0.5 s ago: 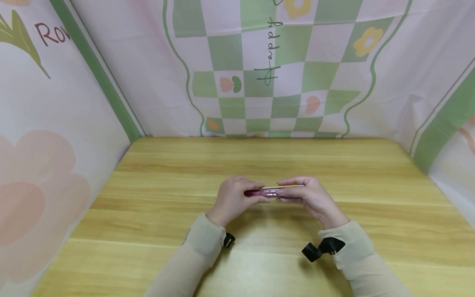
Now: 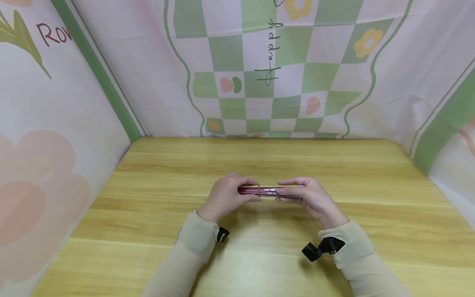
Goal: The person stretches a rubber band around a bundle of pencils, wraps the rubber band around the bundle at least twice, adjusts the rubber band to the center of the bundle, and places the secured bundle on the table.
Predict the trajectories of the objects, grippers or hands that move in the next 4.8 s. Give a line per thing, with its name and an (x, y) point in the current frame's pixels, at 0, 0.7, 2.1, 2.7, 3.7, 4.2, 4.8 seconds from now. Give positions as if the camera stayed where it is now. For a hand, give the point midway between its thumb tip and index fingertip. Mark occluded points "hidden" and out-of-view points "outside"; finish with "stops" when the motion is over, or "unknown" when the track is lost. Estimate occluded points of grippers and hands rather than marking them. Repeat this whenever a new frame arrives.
left hand: (270, 192) (277, 195) (264, 191) (263, 188) (253, 185) (253, 185) (251, 191)
right hand: (289, 188) (286, 189) (290, 188) (293, 187) (297, 186) (300, 186) (297, 190)

